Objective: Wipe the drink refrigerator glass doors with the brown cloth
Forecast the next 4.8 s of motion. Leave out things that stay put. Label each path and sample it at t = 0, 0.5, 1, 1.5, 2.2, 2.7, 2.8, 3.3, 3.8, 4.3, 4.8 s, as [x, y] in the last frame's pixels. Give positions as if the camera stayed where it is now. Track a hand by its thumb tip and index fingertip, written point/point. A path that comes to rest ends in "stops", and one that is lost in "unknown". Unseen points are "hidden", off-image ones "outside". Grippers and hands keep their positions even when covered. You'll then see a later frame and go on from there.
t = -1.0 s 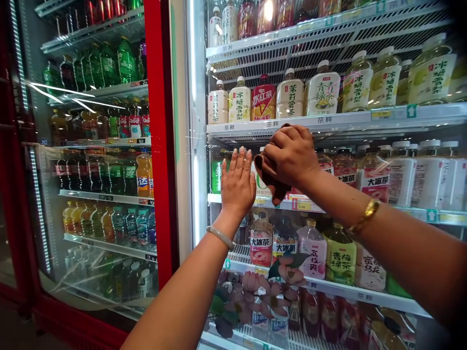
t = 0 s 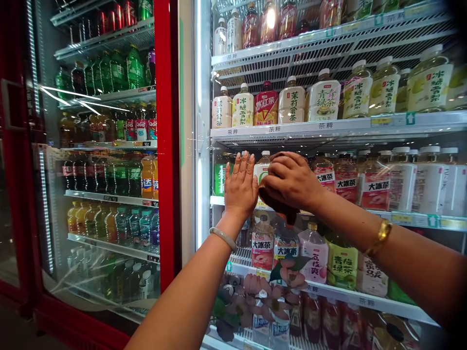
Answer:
brown cloth: [281, 193] [282, 189] [284, 184] [274, 187] [297, 186] [296, 180] [305, 195] [302, 194] [298, 187] [300, 196] [309, 216]
left hand: [254, 176]/[254, 155] [300, 204]/[284, 161] [291, 197]/[297, 170] [281, 185]/[277, 175] [298, 183]/[294, 173] [296, 175]/[292, 166] [305, 189]/[304, 182] [299, 188]/[297, 180] [300, 184]/[298, 176] [299, 197]/[304, 186] [304, 212]/[318, 203]
right hand: [265, 186]/[265, 182] [273, 184]/[265, 155] [300, 172]/[283, 162] [301, 178]/[296, 155] [317, 184]/[330, 156] [319, 184]/[327, 159] [320, 185]/[325, 159] [320, 186]/[327, 158] [321, 187]/[325, 161] stops

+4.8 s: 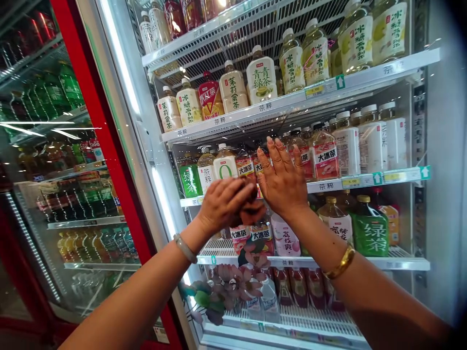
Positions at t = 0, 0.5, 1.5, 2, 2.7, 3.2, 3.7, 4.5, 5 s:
brown cloth: [250, 204] [251, 207] [261, 229] [260, 232] [247, 198] [258, 213] [256, 211] [241, 180] [240, 182]
left hand: [248, 201]/[255, 190] [252, 205]/[255, 193] [260, 221]/[266, 210] [259, 225]/[262, 213] [250, 195]/[243, 178] [259, 212]/[258, 195] [260, 214]/[259, 198] [243, 176]/[233, 160] [241, 178]/[234, 161]
right hand: [259, 174]/[257, 150] [259, 175]/[257, 149] [259, 175]/[257, 151] [261, 175]/[257, 150] [261, 175]/[256, 150] [261, 175]/[257, 150] [260, 174]/[273, 141] [263, 173]/[266, 143] [263, 174]/[266, 145]

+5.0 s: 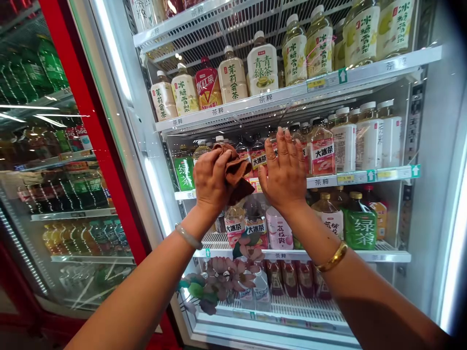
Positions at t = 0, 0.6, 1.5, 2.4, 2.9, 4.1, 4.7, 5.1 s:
brown cloth: [236, 175] [245, 190] [243, 184] [256, 212] [248, 194] [257, 210] [247, 197] [243, 157]
left hand: [238, 170]/[231, 152] [247, 186]/[241, 169] [244, 182]/[243, 166] [256, 210]/[256, 197] [251, 188]/[244, 172] [256, 207]/[259, 193] [248, 195]/[249, 180] [244, 155]/[238, 133]

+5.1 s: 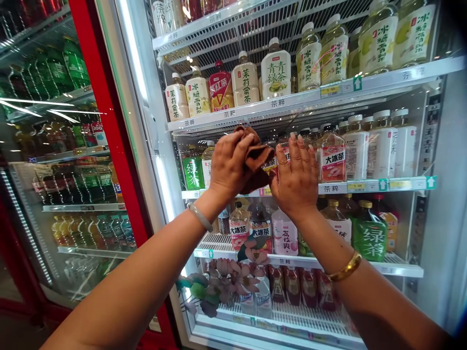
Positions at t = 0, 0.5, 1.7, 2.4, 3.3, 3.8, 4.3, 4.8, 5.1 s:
brown cloth: [255, 159] [257, 189] [287, 162] [299, 192] [287, 149] [297, 165] [307, 186] [351, 164] [385, 161]
left hand: [255, 158]/[251, 136] [250, 183]/[263, 172] [292, 164]/[297, 142] [296, 187]/[306, 173] [294, 151]/[295, 125] [299, 166]/[308, 147] [307, 181]/[323, 169] [355, 169]/[373, 150] [382, 157]/[400, 127]
right hand: [272, 172]/[277, 145] [272, 170]/[277, 141] [309, 165]/[313, 136] [313, 162]/[338, 126] [313, 163]/[336, 127] [315, 162]/[338, 127] [328, 159]/[338, 125] [376, 161]/[375, 128] [389, 192]/[420, 146]

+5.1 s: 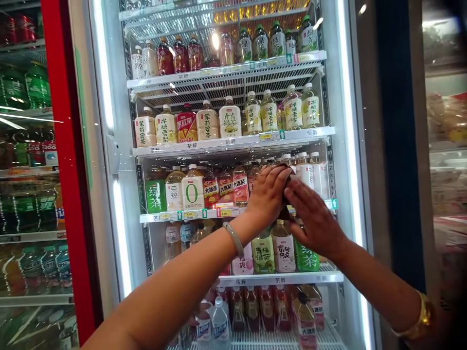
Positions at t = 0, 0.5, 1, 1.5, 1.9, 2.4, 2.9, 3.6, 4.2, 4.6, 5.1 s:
brown cloth: [285, 194] [280, 189] [291, 186] [293, 177] [288, 186] [292, 182] [291, 184] [302, 190] [314, 202] [323, 189] [315, 186]
left hand: [289, 190]/[294, 172] [280, 187]/[277, 155] [278, 187]/[278, 164] [277, 188]/[272, 167] [275, 188]/[265, 166] [277, 188]/[266, 166] [276, 189]/[266, 167] [276, 198]/[269, 177] [275, 202]/[269, 180] [276, 202]/[269, 181] [277, 207]/[270, 186]
right hand: [290, 216]/[287, 189] [282, 186]/[275, 167] [287, 193]/[281, 186] [288, 184]/[283, 178] [282, 194]/[277, 187] [286, 192]/[283, 181] [284, 196]/[282, 186] [296, 199]/[295, 187] [306, 210]/[309, 196] [314, 196]/[314, 183] [306, 195]/[307, 183]

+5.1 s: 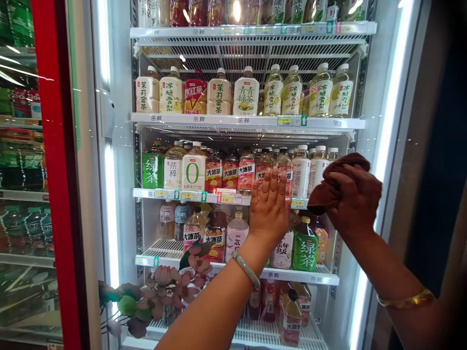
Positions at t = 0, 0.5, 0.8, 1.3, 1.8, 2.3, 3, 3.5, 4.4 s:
brown cloth: [336, 182] [336, 178] [312, 207] [320, 203] [330, 188] [327, 198] [308, 233] [261, 220] [262, 233]
left hand: [287, 200]/[285, 174] [287, 204]/[283, 178] [287, 204]/[283, 179] [287, 205]/[283, 180] [287, 205]/[283, 180] [287, 206]/[284, 180] [274, 217]/[277, 195] [239, 234]/[242, 215] [218, 239]/[214, 220]
right hand: [322, 191]/[329, 177] [319, 187]/[324, 170] [290, 229]/[300, 207] [298, 223]/[312, 201] [312, 200]/[317, 190] [312, 208]/[317, 200] [292, 240]/[297, 232] [248, 236]/[244, 229] [246, 240]/[250, 232]

